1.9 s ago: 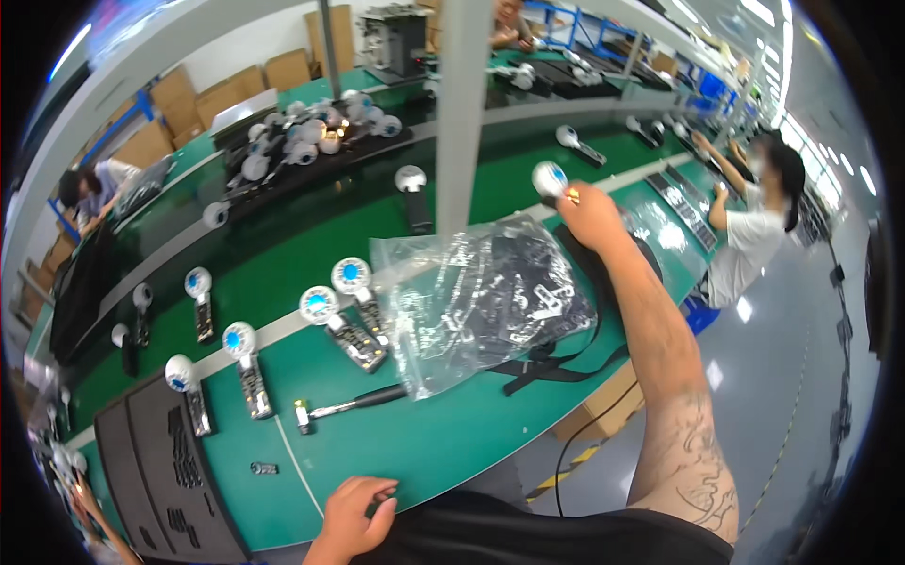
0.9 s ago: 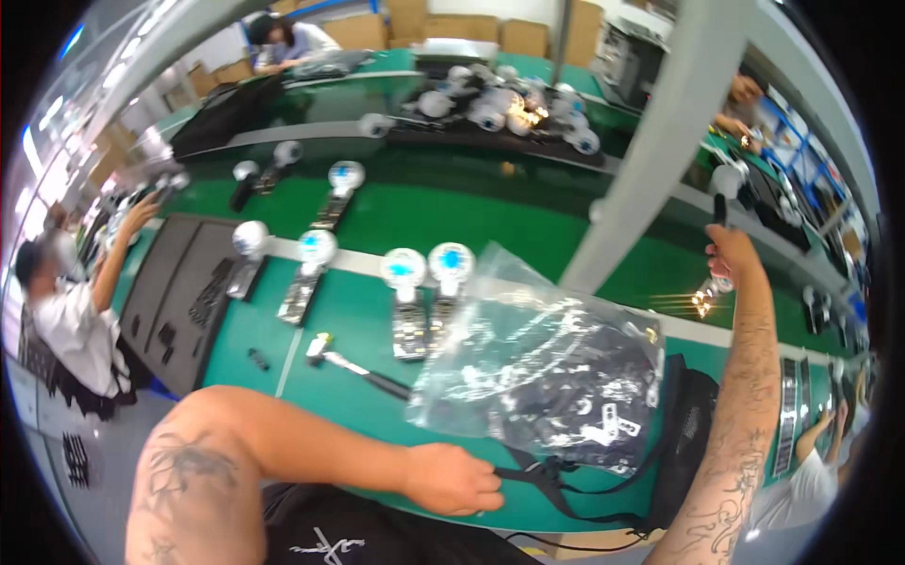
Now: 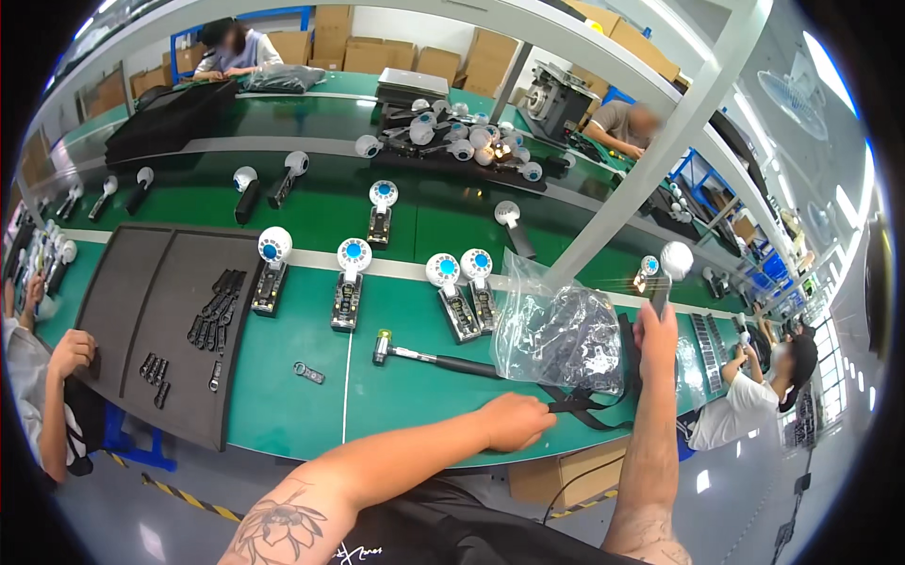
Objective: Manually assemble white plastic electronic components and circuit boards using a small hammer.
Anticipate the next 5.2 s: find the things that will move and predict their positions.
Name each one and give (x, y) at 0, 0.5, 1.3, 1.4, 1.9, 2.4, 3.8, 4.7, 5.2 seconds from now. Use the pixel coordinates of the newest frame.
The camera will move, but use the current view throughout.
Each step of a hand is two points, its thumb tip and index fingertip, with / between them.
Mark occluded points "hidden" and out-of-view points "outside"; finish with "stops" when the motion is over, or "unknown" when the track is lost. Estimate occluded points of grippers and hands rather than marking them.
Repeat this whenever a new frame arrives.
white-headed handheld fan: (669, 275) (374, 289) (358, 283) (366, 284) (350, 273) (325, 265) stops
white-headed handheld fan: (513, 227) (549, 224) (472, 201) (440, 239) (406, 288) stops
white-headed handheld fan: (288, 177) (288, 177) (288, 177) (288, 177) (288, 177) (354, 178) (516, 303) (188, 371) (313, 356)
white-headed handheld fan: (246, 192) (246, 192) (246, 192) (246, 192) (246, 192) (246, 192) (380, 195) (423, 229) (423, 229)
small black plastic clip: (308, 373) (308, 373) (308, 373) (308, 373) (308, 373) hidden hidden (307, 369) (345, 409)
left hand: (531, 431)/(542, 420) (398, 339)/(409, 308) (371, 321)/(377, 283) (379, 318)/(382, 284) (363, 301)/(355, 264) (345, 307)/(331, 273) (411, 244)/(395, 235) (216, 387)/(206, 360) (334, 410)/(315, 359)
right hand: (646, 308)/(645, 311) (538, 229)/(544, 225) (474, 214)/(462, 214) (448, 246)/(441, 252) (410, 255)/(418, 257) (354, 199)/(370, 190) (535, 364)/(535, 328) (318, 383)/(317, 366) (335, 419)/(336, 405)

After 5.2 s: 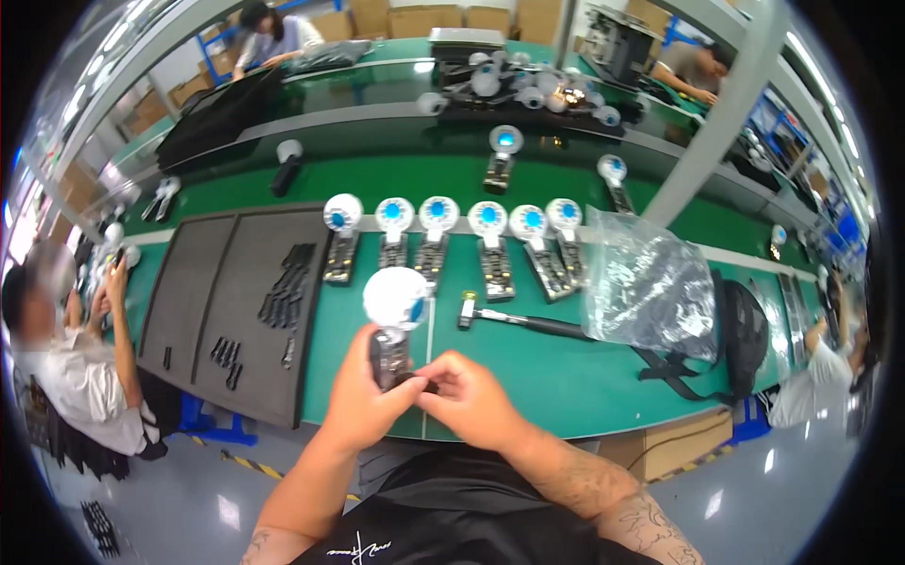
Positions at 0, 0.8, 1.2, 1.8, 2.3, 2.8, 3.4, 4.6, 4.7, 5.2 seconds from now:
small mallet with yellow tip: (520, 321) (520, 321) (520, 321) (511, 335) (507, 395) (450, 355) (515, 372) (500, 361) (507, 361) (503, 350)
white-headed handheld fan: (393, 328) (366, 325) (407, 317) (374, 319) (371, 319) (375, 321) (369, 324) (317, 160) stops
small black plastic clip: (428, 386) (411, 372) (423, 353) (387, 355) (388, 351) (391, 356) hidden hidden hidden hidden
left hand: (417, 386)/(395, 330) (389, 390)/(390, 330) (424, 384)/(406, 319) (398, 389)/(404, 331) (406, 393)/(402, 332) (405, 390)/(401, 325) (394, 367)/(394, 318) (298, 155)/(291, 159) (279, 165)/(272, 167) (366, 254)/(340, 245)
right hand: (417, 396)/(418, 380) (422, 386)/(415, 341) (424, 373)/(431, 344) (522, 339)/(519, 327) (464, 394)/(441, 367) (459, 370)/(435, 338) (514, 376)/(506, 355) (507, 374)/(497, 354) (513, 374)/(504, 355) (507, 358)/(506, 342)

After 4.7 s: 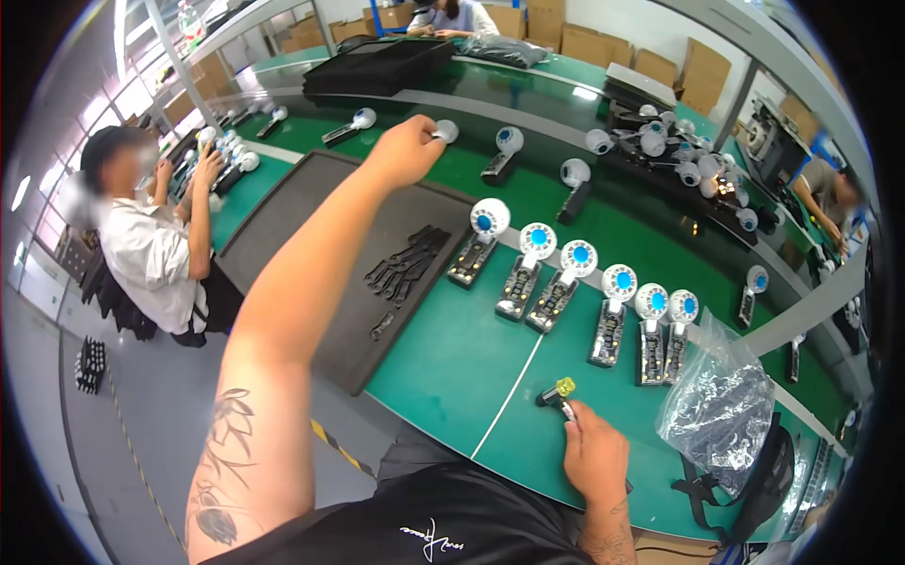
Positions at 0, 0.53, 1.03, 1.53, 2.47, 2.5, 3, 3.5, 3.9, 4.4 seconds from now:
white-headed handheld fan: (527, 268) (527, 268) (527, 268) (513, 246) (431, 420) (455, 447) (524, 348) (557, 362) (566, 360) (550, 353)
small black plastic clip: hidden hidden hidden hidden hidden hidden (550, 424) (552, 403) (548, 389) (525, 382)
left hand: (433, 141)/(424, 140) (486, 261)/(464, 242) (496, 256)/(474, 231) (509, 266)/(507, 268) (389, 395)/(410, 372) (413, 416)/(448, 402) (497, 426)/(517, 374) (527, 421)/(534, 353) (525, 414)/(537, 344) (517, 412)/(534, 347)
right hand: (574, 432)/(574, 412) (575, 416)/(582, 401) (575, 417)/(583, 399) (575, 416)/(581, 398) (528, 425)/(512, 408) (512, 424)/(489, 413) (549, 435)/(539, 396) (555, 413)/(570, 382) (543, 403)/(555, 380) (544, 405)/(554, 377)

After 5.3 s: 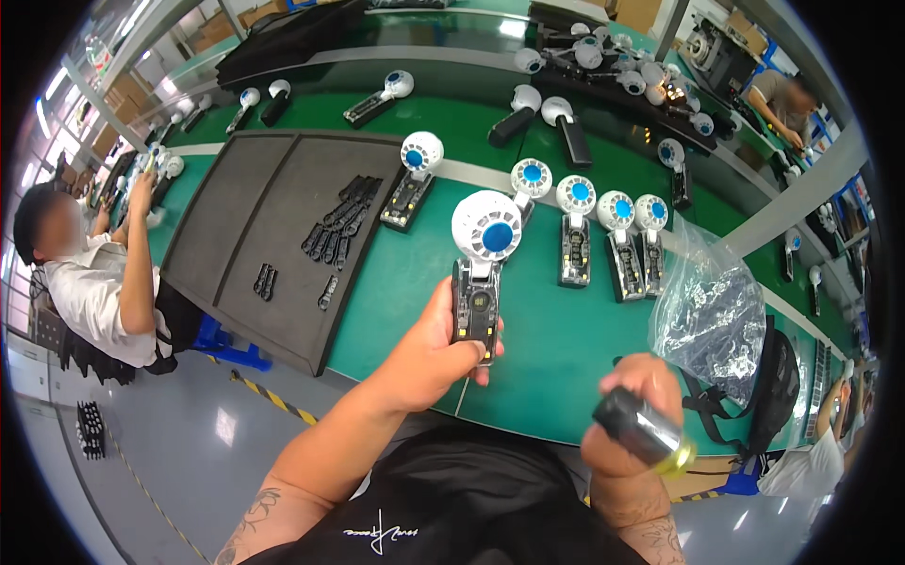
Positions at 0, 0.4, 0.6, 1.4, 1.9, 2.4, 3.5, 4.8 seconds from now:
small mallet with yellow tip: (639, 417) (540, 342) (576, 331) (576, 352) (570, 361) (569, 360) (571, 396) (552, 393)
white-headed handheld fan: (481, 273) (488, 289) (467, 293) (473, 257) (453, 244) (500, 94) (601, 135) (601, 135)
white-headed handheld fan: (566, 129) (566, 129) (566, 129) (566, 129) (566, 129) (566, 129) (676, 156) (696, 189)
left hand: (478, 352)/(486, 280) (482, 355)/(485, 291) (470, 336)/(475, 288) (474, 302)/(477, 256) (452, 281)/(456, 251) (490, 127)/(483, 103) (464, 145)/(484, 126) (508, 237)/(496, 224)
right hand: (569, 363)/(568, 328) (547, 357)/(542, 320) (571, 349)/(566, 315) (568, 353)/(566, 331) (567, 360)/(566, 341) (556, 359)/(555, 336) (672, 175)/(677, 179) (531, 394)/(527, 364)

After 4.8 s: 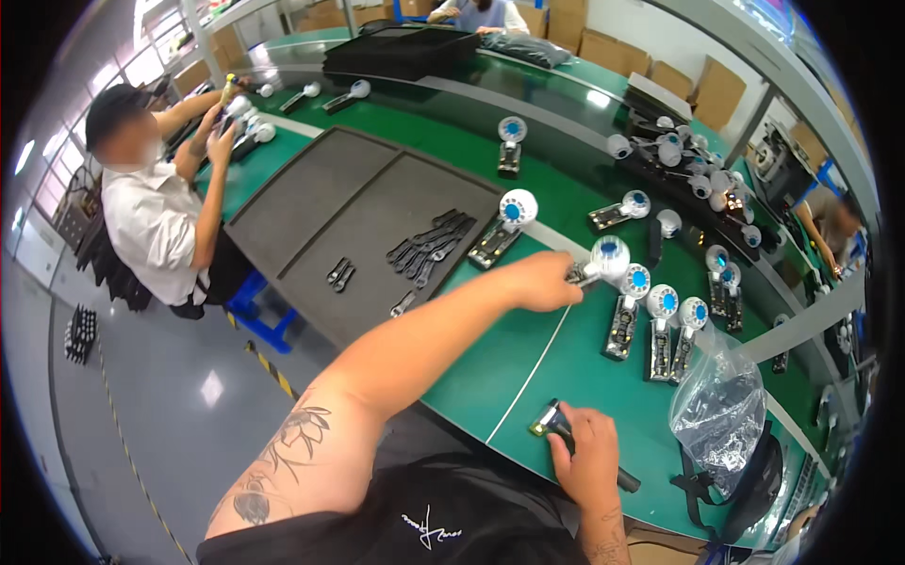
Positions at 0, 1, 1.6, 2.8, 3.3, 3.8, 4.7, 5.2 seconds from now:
small mallet with yellow tip: (577, 442) (576, 441) (606, 454) (606, 454) (606, 454) (585, 442) (578, 399) (571, 417)
white-headed handheld fan: (594, 267) (354, 251) (511, 279) (568, 343) (591, 356) (580, 342) (561, 346) (563, 341)
small black plastic clip: hidden hidden (519, 358) (561, 394) (542, 380) (527, 366) stops
left hand: (576, 301)/(567, 286) (347, 288)/(338, 263) (500, 322)/(496, 285) (518, 401)/(534, 341) (529, 409)/(541, 340) (525, 398)/(545, 347) (522, 403)/(540, 344) (513, 408)/(534, 333)
right hand: (557, 440)/(562, 413) (563, 436)/(564, 422) (557, 375)/(560, 357) (570, 388)/(554, 371) (543, 394)/(552, 365) (580, 438)/(587, 418) (579, 427)/(580, 400) (583, 448)/(591, 421)

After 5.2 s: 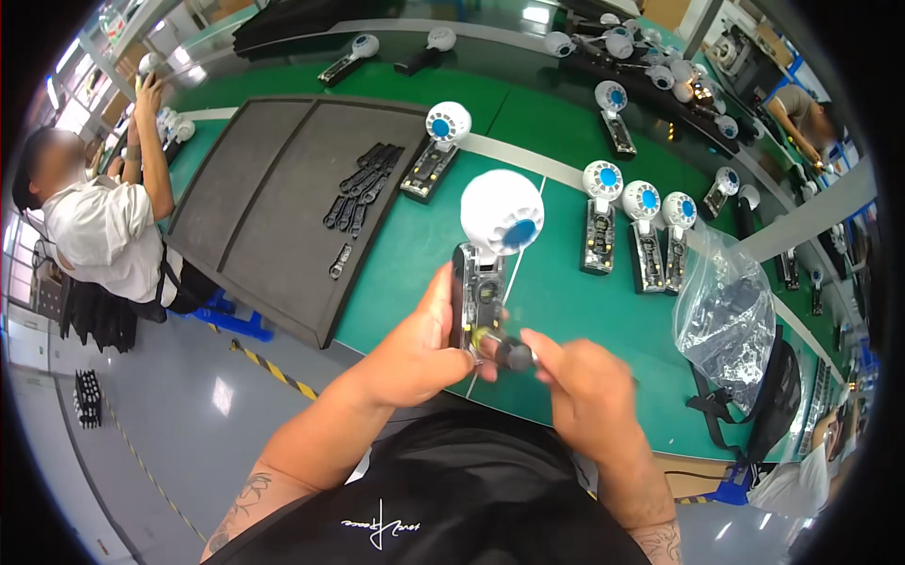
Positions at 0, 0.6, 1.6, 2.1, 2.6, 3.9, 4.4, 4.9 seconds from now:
small mallet with yellow tip: (542, 362) (587, 333) (634, 331) (619, 332) (605, 331) (678, 338) stops
white-headed handheld fan: (600, 215) (600, 215) (600, 215) (598, 206) (311, 197) (542, 409) (505, 241) (557, 280)
white-headed handheld fan: (486, 258) (474, 260) (623, 163) (629, 97) stops
small black plastic clip: hidden hidden hidden hidden hidden hidden (588, 366) (559, 334)
left hand: (476, 356)/(486, 261) (475, 324)/(490, 280) (516, 208)/(516, 196) (597, 258)/(600, 211) (346, 255)/(359, 207) (503, 359)/(526, 350) (508, 335)/(524, 255) (534, 368)/(538, 265)
right hand: (571, 395)/(572, 362) (587, 355)/(582, 324) (572, 351)/(584, 313) (571, 348)/(584, 310) (588, 348)/(597, 311) (518, 353)/(493, 351) (590, 375)/(584, 328) (555, 353)/(569, 314)

